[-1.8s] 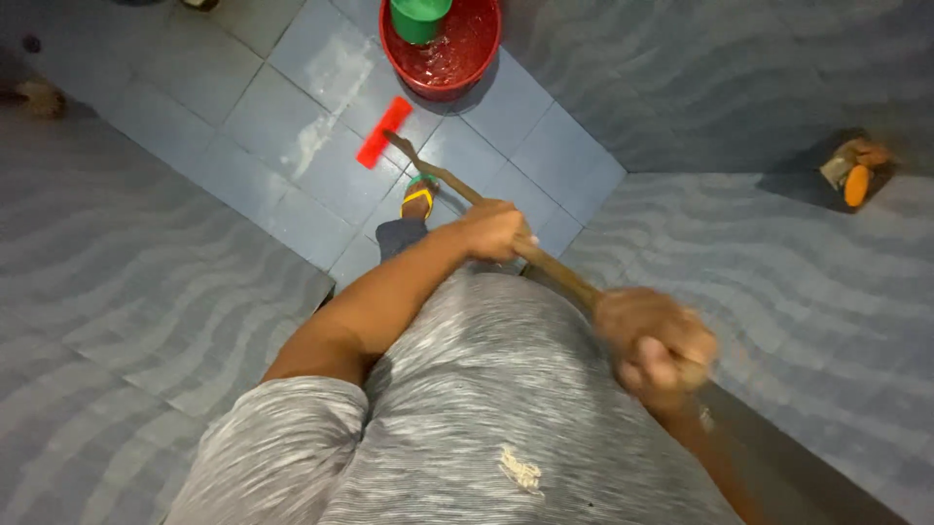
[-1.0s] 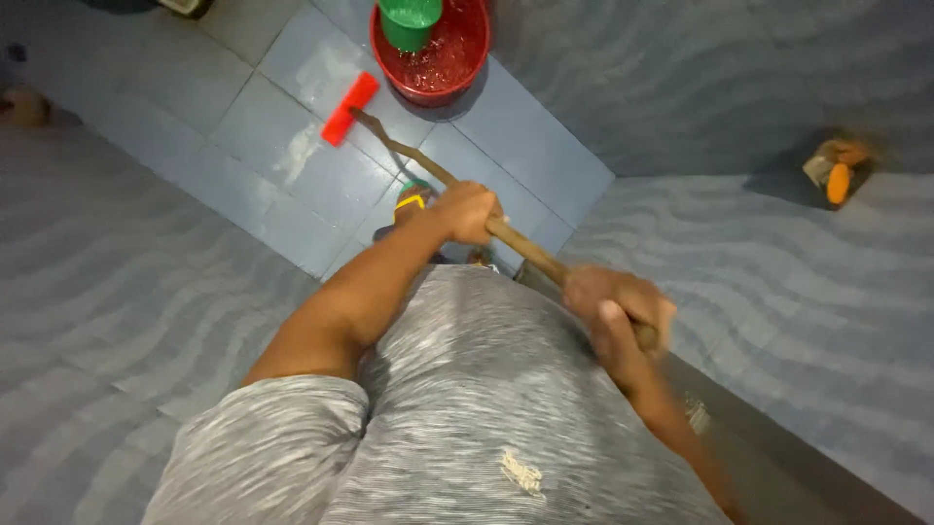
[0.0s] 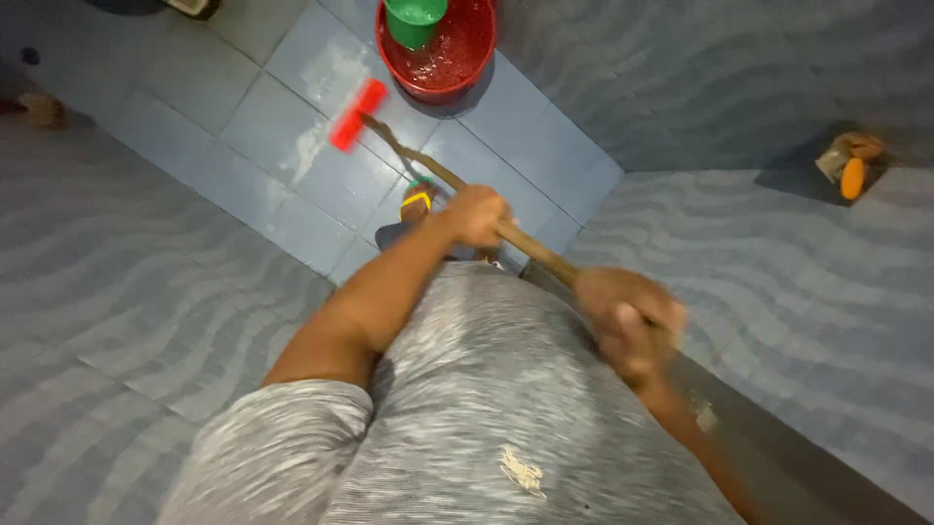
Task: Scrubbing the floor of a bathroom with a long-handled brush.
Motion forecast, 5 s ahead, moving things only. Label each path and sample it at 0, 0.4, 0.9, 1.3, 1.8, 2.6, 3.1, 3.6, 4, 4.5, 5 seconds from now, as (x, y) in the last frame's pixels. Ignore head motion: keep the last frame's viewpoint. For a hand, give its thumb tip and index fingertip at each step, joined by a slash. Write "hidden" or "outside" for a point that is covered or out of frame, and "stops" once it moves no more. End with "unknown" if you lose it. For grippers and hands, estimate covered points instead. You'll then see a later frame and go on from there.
red floor brush with long wooden handle: (445, 175) (473, 210) (466, 204) (438, 176) (442, 166) (469, 203) (460, 192) (451, 178) (449, 178) (470, 198) (464, 199)
left hand: (503, 235)/(498, 230) (523, 276)/(525, 270) (516, 266)/(514, 260) (482, 233)/(483, 224) (500, 230)/(497, 228) (512, 264)/(511, 259) (504, 257)/(504, 248) (503, 237)/(504, 232) (495, 243)/(506, 232) (517, 256)/(515, 253) (520, 256)/(508, 253)
right hand: (623, 307)/(613, 326) (680, 369)/(682, 400) (654, 352)/(654, 383) (608, 304)/(594, 324) (617, 285)/(611, 318) (663, 351)/(645, 366) (644, 328)/(639, 354) (634, 312)/(620, 319) (616, 303)/(605, 318) (633, 344)/(630, 359) (644, 337)/(642, 370)

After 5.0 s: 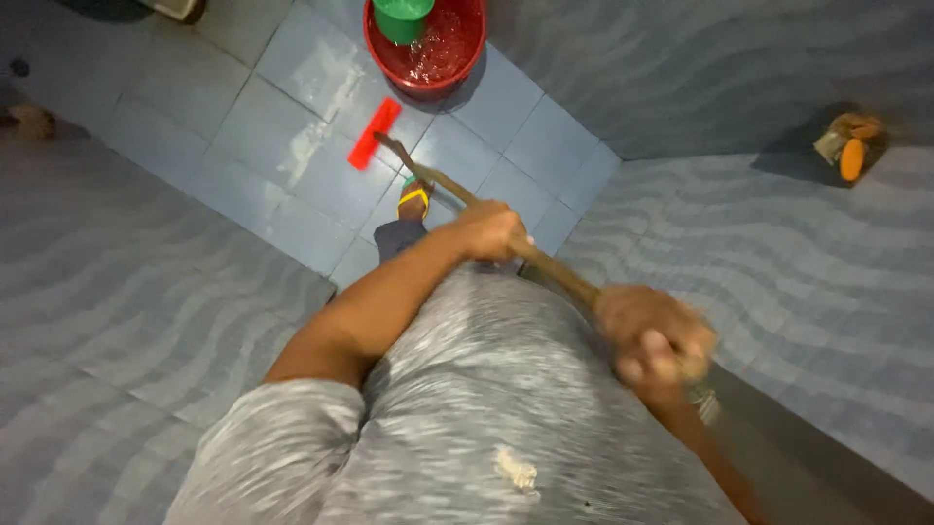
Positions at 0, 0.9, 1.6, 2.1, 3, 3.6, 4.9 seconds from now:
red floor brush with long wooden handle: (461, 193) (450, 179) (471, 202) (455, 182) (403, 133) (398, 90) (366, 85)
left hand: (521, 248)/(510, 246) (501, 239)/(507, 231) (524, 264)/(527, 257) (506, 250)/(509, 242) (468, 193)/(470, 190) (491, 144)/(484, 148) (456, 115)/(438, 137)
right hand: (644, 330)/(644, 364) (630, 316)/(631, 349) (681, 355)/(677, 385) (652, 332)/(660, 352) (580, 260)/(584, 267) (617, 210)/(620, 242) (490, 185)/(508, 206)

